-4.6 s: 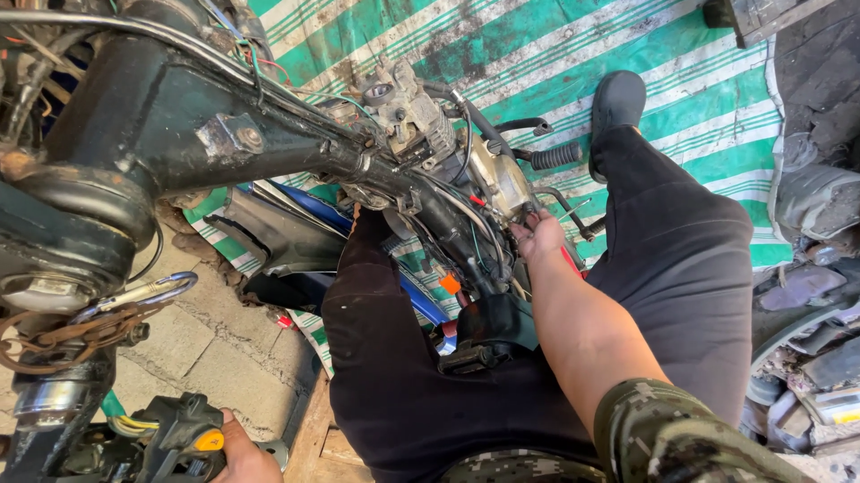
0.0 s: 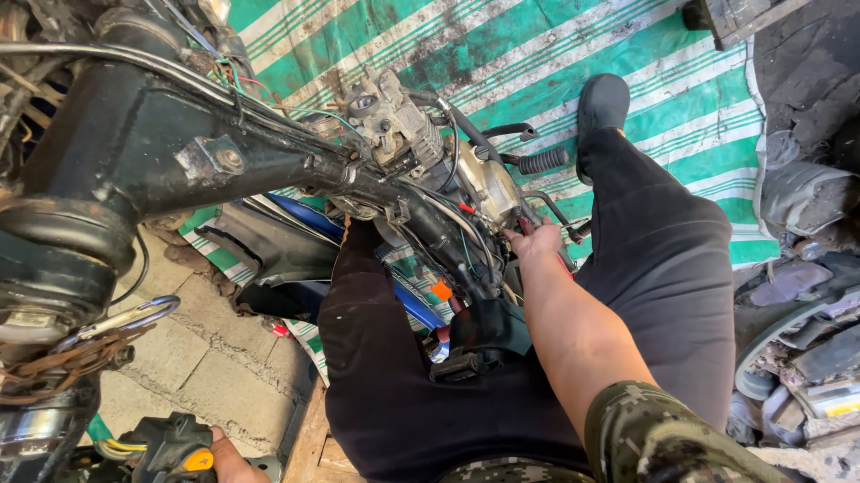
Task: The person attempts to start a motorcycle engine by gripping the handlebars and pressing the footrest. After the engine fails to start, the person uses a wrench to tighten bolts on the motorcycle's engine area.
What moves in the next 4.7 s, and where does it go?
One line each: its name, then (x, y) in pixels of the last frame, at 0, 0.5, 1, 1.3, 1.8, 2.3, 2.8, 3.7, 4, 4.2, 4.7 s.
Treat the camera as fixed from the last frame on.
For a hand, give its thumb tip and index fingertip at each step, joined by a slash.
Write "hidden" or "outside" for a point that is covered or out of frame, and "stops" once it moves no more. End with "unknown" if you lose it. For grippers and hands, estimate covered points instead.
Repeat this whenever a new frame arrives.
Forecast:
silver open-end wrench: hidden hidden hidden (565, 137) (610, 241) (604, 246) (597, 240) (592, 239) stops
motorcycle handlebars: hidden hidden (65, 231) (90, 119) (38, 65) (12, 106) (12, 112) (3, 109) (5, 107) (9, 104) (17, 102)
right hand: (552, 219)/(545, 227) (551, 219)/(543, 226) (548, 207)/(545, 214) (560, 155)/(566, 177) (625, 280)/(629, 262) (620, 282)/(621, 276) (616, 271)/(621, 267) (611, 270)/(614, 265) (611, 270)/(614, 265) (610, 270)/(613, 265) (604, 269)/(608, 262)

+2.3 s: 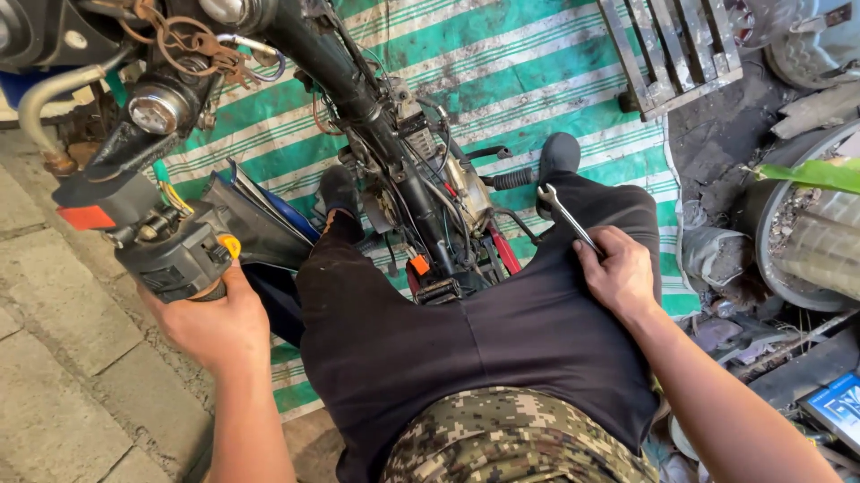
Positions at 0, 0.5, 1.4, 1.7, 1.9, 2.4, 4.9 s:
motorcycle handlebars: (195, 13) (193, 18) (184, 15) (186, 14) (188, 13) (196, 13) outside
left hand: (226, 264)/(157, 249) (226, 267)/(135, 255) (223, 270)/(136, 259) (222, 271)/(139, 261) (224, 270)/(140, 259) (230, 252)/(102, 277) (68, 143)/outside

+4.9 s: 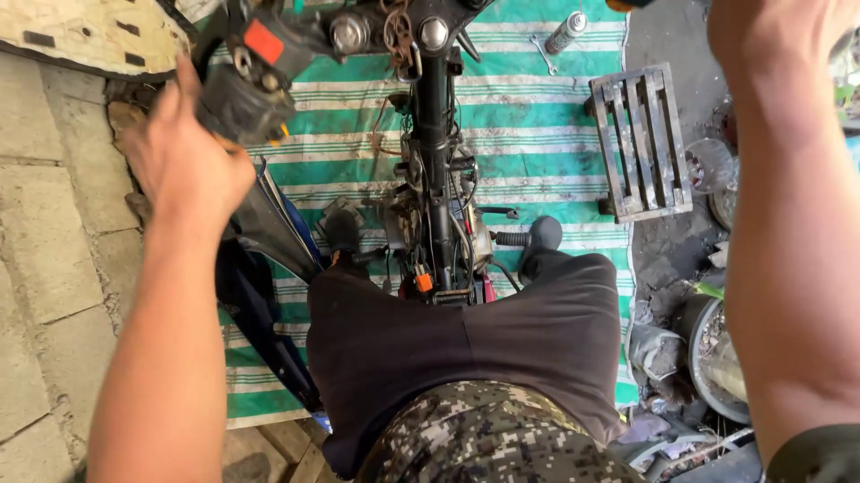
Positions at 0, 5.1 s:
motorcycle handlebars: (430, 20) (437, 47)
left hand: (246, 134)/(180, 56) (223, 66)/(177, 42)

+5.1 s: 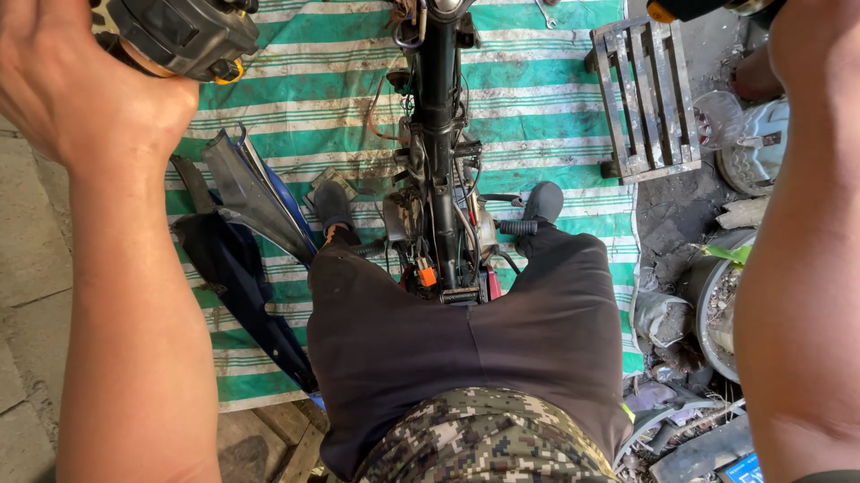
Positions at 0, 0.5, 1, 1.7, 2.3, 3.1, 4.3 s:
silver open-end wrench: hidden hidden hidden outside (601, 135) (520, 256) (497, 263)
motorcycle handlebars: (441, 4) (449, 6) outside (433, 14) (453, 12) outside outside
left hand: (176, 26)/outside (180, 30)/(112, 0) (171, 24)/(119, 1) (185, 75)/(132, 37) (186, 72)/(157, 35) (476, 298)/(466, 285) (482, 312)/(470, 306)

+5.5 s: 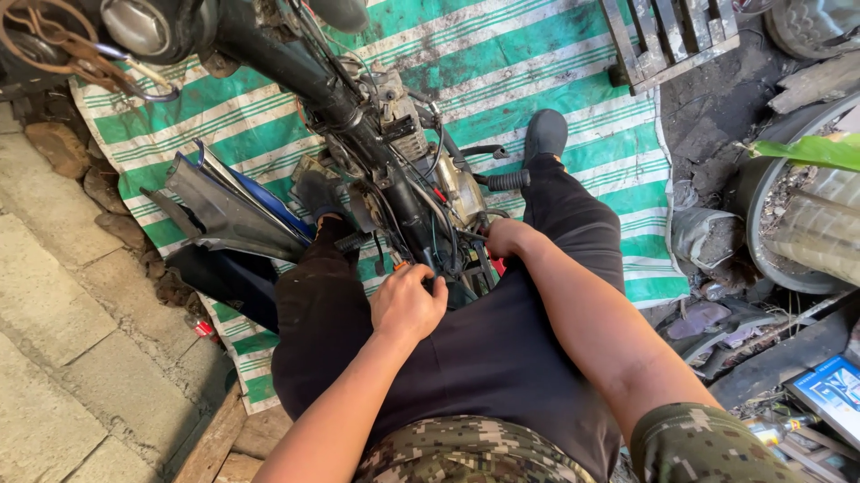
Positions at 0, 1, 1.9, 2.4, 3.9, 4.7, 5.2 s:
left hand: (438, 281)/(428, 279) (434, 282)/(427, 280) (396, 300)/(395, 298) (383, 308)/(390, 299) (389, 327)/(398, 319) (388, 329)/(397, 321) (395, 322)/(404, 314)
right hand: (494, 260)/(491, 250) (495, 235)/(502, 244) (457, 275)/(456, 273) (450, 278)/(447, 277) (449, 270)/(447, 271) stops

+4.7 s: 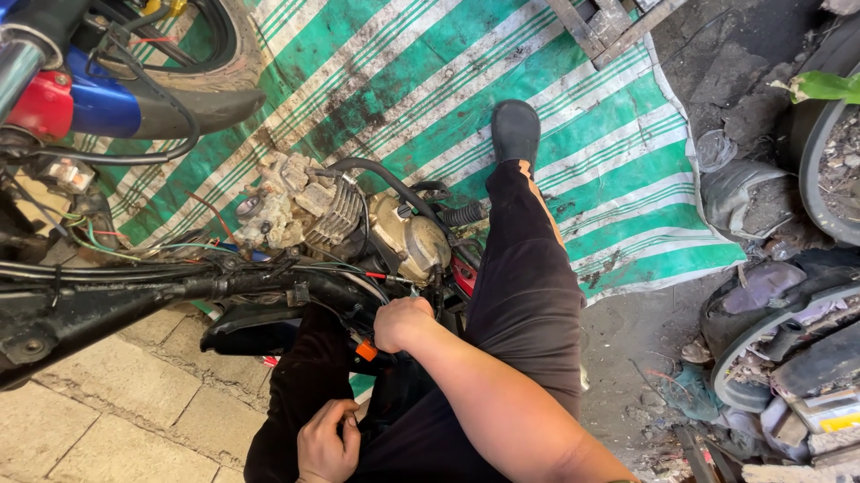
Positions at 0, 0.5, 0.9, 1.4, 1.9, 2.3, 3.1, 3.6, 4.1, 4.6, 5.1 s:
silver open-end wrench: hidden hidden hidden hidden hidden (476, 255) (420, 226) (412, 229) (404, 238) (402, 233) (388, 224)
left hand: (348, 424)/(357, 411) (350, 419)/(359, 406) (349, 419)/(357, 406) (348, 419)/(356, 407) (394, 390)/(390, 385) (436, 364)/(435, 344) (406, 325)/(432, 308) (392, 342)/(419, 313) (383, 341)/(411, 312) (390, 328)/(419, 297) (374, 299)/(403, 270)
right hand: (397, 338)/(403, 334) (398, 335)/(406, 335) (399, 336)/(405, 335) (394, 332)/(404, 333) (452, 311)/(463, 304) (468, 288)/(463, 271) (431, 244)/(442, 218) (423, 247)/(428, 220) (422, 260)/(420, 236) (420, 253)/(415, 230) (396, 243)/(411, 222)

